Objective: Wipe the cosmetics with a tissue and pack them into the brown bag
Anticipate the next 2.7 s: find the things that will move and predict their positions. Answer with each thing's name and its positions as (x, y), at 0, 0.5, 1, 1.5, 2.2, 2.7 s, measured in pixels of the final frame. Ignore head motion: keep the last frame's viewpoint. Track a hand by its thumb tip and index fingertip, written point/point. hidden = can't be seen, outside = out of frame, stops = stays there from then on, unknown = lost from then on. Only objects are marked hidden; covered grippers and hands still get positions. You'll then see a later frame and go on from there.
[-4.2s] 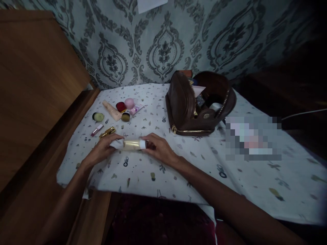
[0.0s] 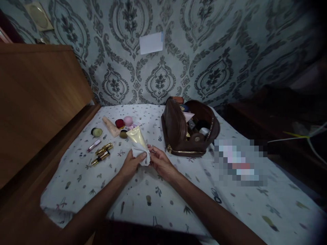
pale yellow cosmetic tube with white cap: (138, 141) (139, 145) (136, 146) (139, 143) (144, 138) (211, 102)
white tissue: (141, 154) (139, 153) (131, 148) (130, 149) (137, 149) hidden
left hand: (146, 152)/(147, 146) (143, 148)/(144, 147) (129, 140)/(139, 140) (135, 144)/(138, 144) (148, 152)/(147, 150) unknown
right hand: (147, 153)/(147, 153) (144, 161)/(146, 153) (142, 159)/(144, 150) (144, 156)/(146, 148) (156, 149)/(154, 143) (233, 114)/(224, 106)

